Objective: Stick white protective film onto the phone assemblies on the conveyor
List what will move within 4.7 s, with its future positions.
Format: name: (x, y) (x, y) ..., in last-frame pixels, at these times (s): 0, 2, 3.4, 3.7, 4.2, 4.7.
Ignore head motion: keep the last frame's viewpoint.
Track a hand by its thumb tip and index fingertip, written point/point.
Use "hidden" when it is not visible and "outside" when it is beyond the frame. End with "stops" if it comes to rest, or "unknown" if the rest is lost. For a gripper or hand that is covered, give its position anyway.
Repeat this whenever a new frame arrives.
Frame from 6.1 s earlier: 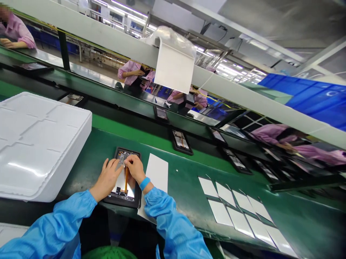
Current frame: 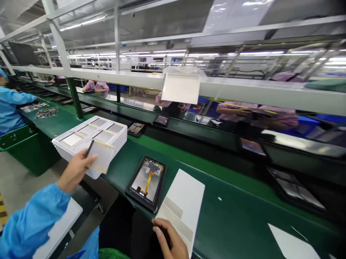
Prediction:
flat white battery with black edge: (99, 155) (168, 229) (162, 227) (156, 213) (143, 201) (121, 185)
right hand: (156, 227)/(153, 222) outside (175, 226)/(169, 230) (160, 215)/(150, 216) (150, 202)/(148, 200) (142, 191)/(143, 181)

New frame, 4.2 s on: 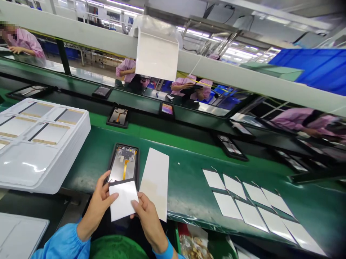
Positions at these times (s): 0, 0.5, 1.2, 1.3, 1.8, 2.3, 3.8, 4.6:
flat white battery with black edge: (124, 200) (96, 189) (122, 171) stops
left hand: (118, 194)/(114, 183) (91, 185)/(86, 175) (122, 167)/(117, 159) (123, 167)/(118, 159) (122, 167)/(118, 158) (122, 167)/(118, 158) (118, 167)/(119, 162) (118, 168)/(114, 163)
right hand: (132, 200)/(129, 194) (120, 183)/(119, 174) (147, 167)/(144, 165) (146, 168)/(143, 167) (140, 171)/(138, 169) (135, 174)/(130, 171) (131, 177)/(127, 174) (130, 179)/(126, 175)

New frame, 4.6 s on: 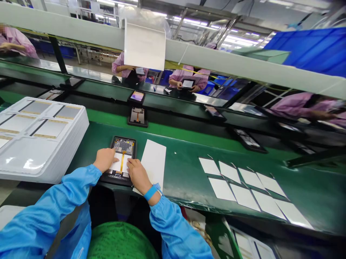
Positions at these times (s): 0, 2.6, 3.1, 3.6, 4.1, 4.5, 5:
black phone assembly with orange ribbon cable: (137, 116) hidden (122, 163) stops
flat white battery with black edge: (120, 163) (186, 126) stops
right hand: (129, 168)/(125, 164) (171, 172)/(169, 165) (170, 168)/(167, 163) (165, 182)/(161, 177) (168, 190)/(165, 186) (167, 191)/(163, 187) (162, 165)/(166, 163)

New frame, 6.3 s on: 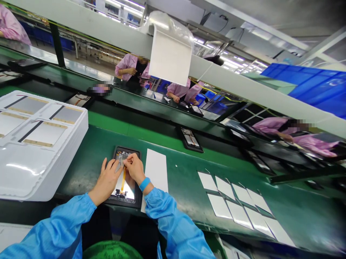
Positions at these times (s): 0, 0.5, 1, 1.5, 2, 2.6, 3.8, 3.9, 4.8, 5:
flat white battery with black edge: (219, 205) (219, 205) (219, 205) (219, 207) (214, 201) (94, 207) (122, 178) stops
left hand: (115, 173)/(124, 167) (119, 172)/(124, 168) (116, 176)/(123, 169) (118, 172)/(123, 163) (116, 183)/(121, 172) (92, 205)/(85, 184) (124, 174)/(118, 164) (124, 174)/(118, 164) (122, 174)/(118, 164) (121, 174)/(118, 164)
right hand: (125, 162)/(128, 160) (135, 161)/(134, 159) (171, 210)/(168, 207) (209, 214)/(209, 207) (230, 218)/(230, 206) (131, 202)/(131, 184) (151, 174)/(146, 173) (150, 176)/(145, 173) (138, 184)/(132, 180) (135, 185)/(130, 180)

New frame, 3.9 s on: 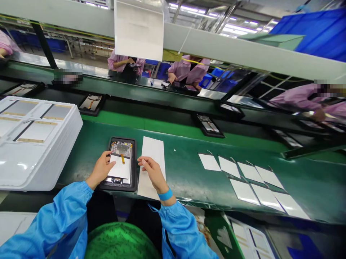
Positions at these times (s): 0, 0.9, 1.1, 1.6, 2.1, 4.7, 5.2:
black phone assembly with orange ribbon cable: (91, 104) (91, 104) (91, 104) (91, 104) (91, 104) (132, 102) (132, 158)
flat white battery with black edge: (119, 166) (119, 167) (118, 167) (119, 166) (119, 166) (151, 116) (151, 116)
left hand: (118, 161)/(113, 153) (116, 162)/(113, 153) (116, 162)/(113, 153) (116, 162)/(113, 153) (114, 161)/(113, 153) (123, 107)/(116, 108) (112, 157)/(104, 146)
right hand: (142, 160)/(139, 159) (131, 169)/(126, 166) (130, 170)/(124, 167) (129, 170)/(124, 167) (129, 170)/(124, 167) (157, 167)/(154, 161) (173, 173)/(168, 169)

